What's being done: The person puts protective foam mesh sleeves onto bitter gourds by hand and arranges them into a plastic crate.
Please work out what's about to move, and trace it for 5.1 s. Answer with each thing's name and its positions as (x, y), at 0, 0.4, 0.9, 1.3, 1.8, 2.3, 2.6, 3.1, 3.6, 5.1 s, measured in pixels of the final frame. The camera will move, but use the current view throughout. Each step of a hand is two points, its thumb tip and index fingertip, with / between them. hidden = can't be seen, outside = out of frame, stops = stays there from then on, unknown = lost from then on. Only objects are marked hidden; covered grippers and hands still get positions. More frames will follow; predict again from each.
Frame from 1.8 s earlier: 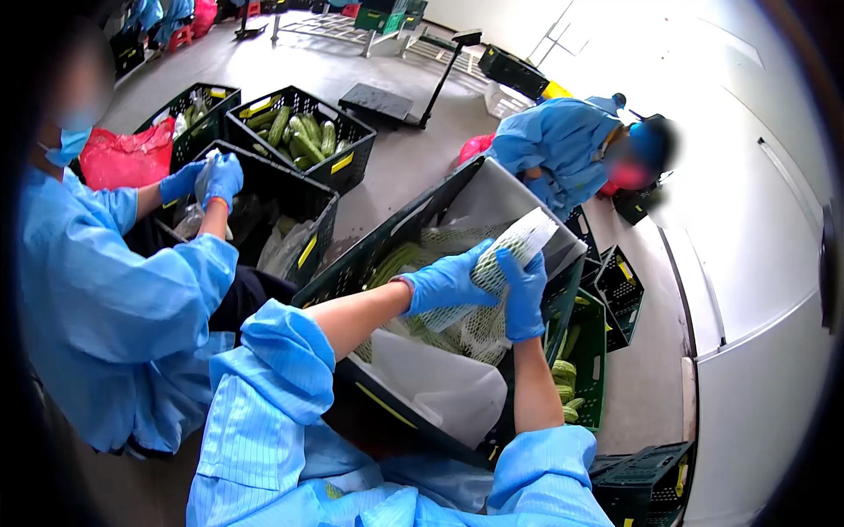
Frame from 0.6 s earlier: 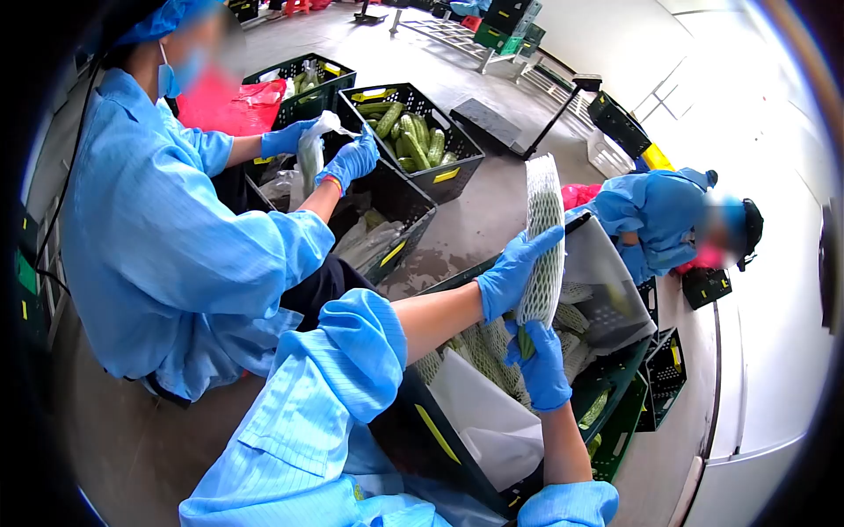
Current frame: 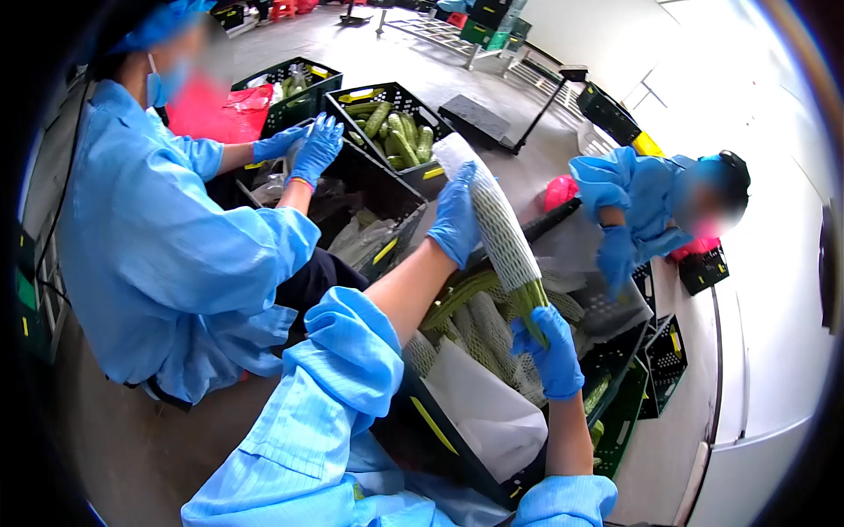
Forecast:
green bitter gourd: (510, 257) (553, 269) (600, 290) (584, 335) (593, 332) (585, 320) (599, 328) (600, 306) (583, 258) (537, 275)
white foam mesh sleeve: (491, 215) (524, 238) (457, 199) (495, 253) (514, 361) (522, 349) (524, 359) (526, 345) (531, 315) (424, 174)
left hand: (465, 163)/(485, 174) (496, 196)/(514, 205) (435, 154)/(453, 153) (527, 211)/(530, 230) (566, 367)/(550, 368) (564, 341)/(556, 343) (570, 344)/(559, 358) (572, 339)/(564, 336) (575, 303)/(573, 297) (383, 147)/(402, 143)
right hand: (541, 311)/(523, 303) (578, 299)/(570, 288) (635, 311)/(618, 297) (633, 315)/(608, 293) (642, 312)/(612, 280) (621, 300)/(599, 289) (636, 313)/(621, 289) (621, 297)/(605, 286) (580, 296)/(562, 285) (537, 334)/(543, 314)

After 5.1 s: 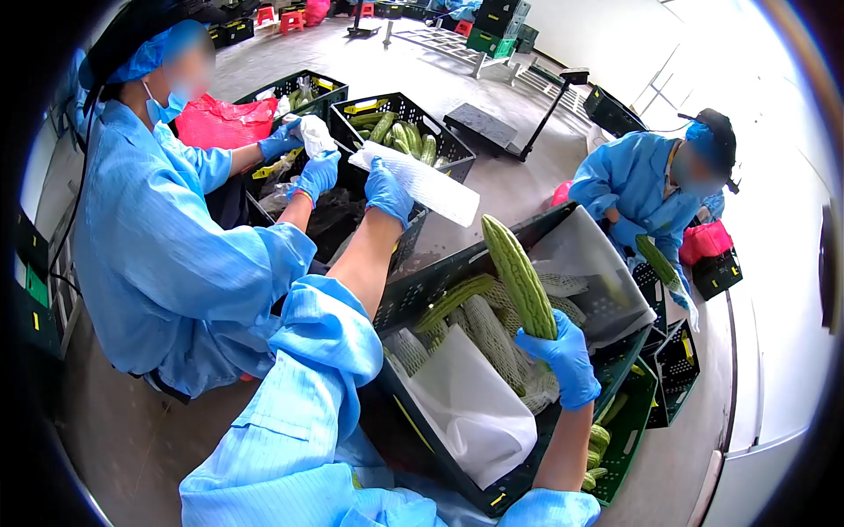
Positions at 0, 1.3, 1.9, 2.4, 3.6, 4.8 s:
green bitter gourd: (521, 279) (525, 294) (511, 257) (527, 258) (531, 254) (591, 316)
white foam mesh sleeve: (417, 182) (518, 230) (505, 212) (527, 255) (531, 254) (591, 316)
left hand: (375, 157)/(395, 152) (519, 213)/(536, 232) (502, 195)/(521, 211) (535, 261)/(540, 274) (546, 277)/(545, 285) (549, 363)/(571, 293)
right hand: (519, 339)/(529, 319) (501, 325)/(509, 314) (497, 317)/(495, 319) (505, 310)/(505, 322) (507, 315)/(496, 335) (597, 313)/(571, 301)

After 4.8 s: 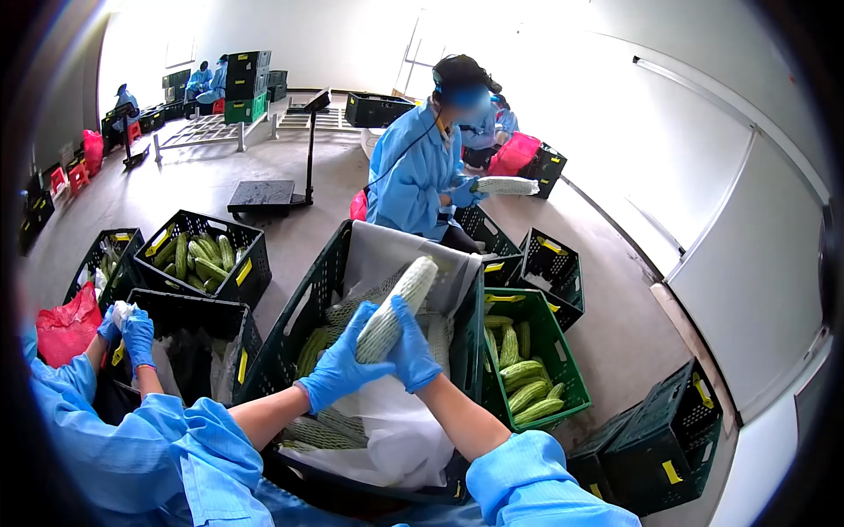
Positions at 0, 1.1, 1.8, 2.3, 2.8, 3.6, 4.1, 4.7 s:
green bitter gourd: (397, 310) (410, 310) (399, 305) (346, 291) (321, 308) (283, 306) (298, 300) (341, 312)
white foam mesh sleeve: (397, 310) (409, 313) (399, 305) (347, 294) (324, 311) (285, 310) (300, 306) (341, 320)
left hand: (390, 369)/(365, 306) (369, 377)/(380, 373) (363, 404)/(344, 394) (342, 307)/(344, 294) (337, 312)/(344, 308) (245, 268)/(287, 273) (291, 281)/(306, 284) (348, 331)/(350, 306)
right hand: (400, 304)/(376, 309) (417, 298)/(396, 298) (395, 303)/(387, 299) (352, 331)/(373, 292) (339, 347)/(358, 297) (349, 331)/(352, 304) (327, 363)/(328, 317) (327, 362)/(332, 325)

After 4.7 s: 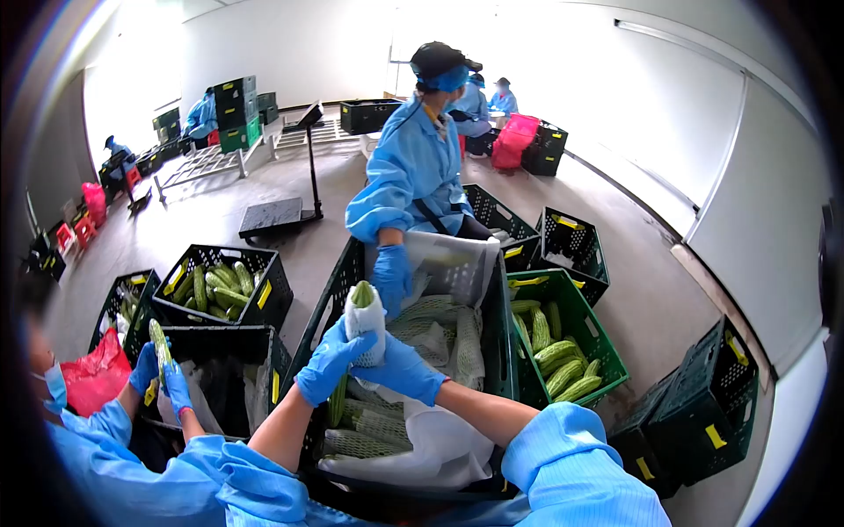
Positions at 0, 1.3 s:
green bitter gourd: (364, 320) (391, 309)
white foam mesh sleeve: (365, 328) (389, 314)
left hand: (373, 338)/(372, 313) (268, 288)/(273, 289)
right hand: (356, 372)/(357, 334) (369, 335)/(379, 317)

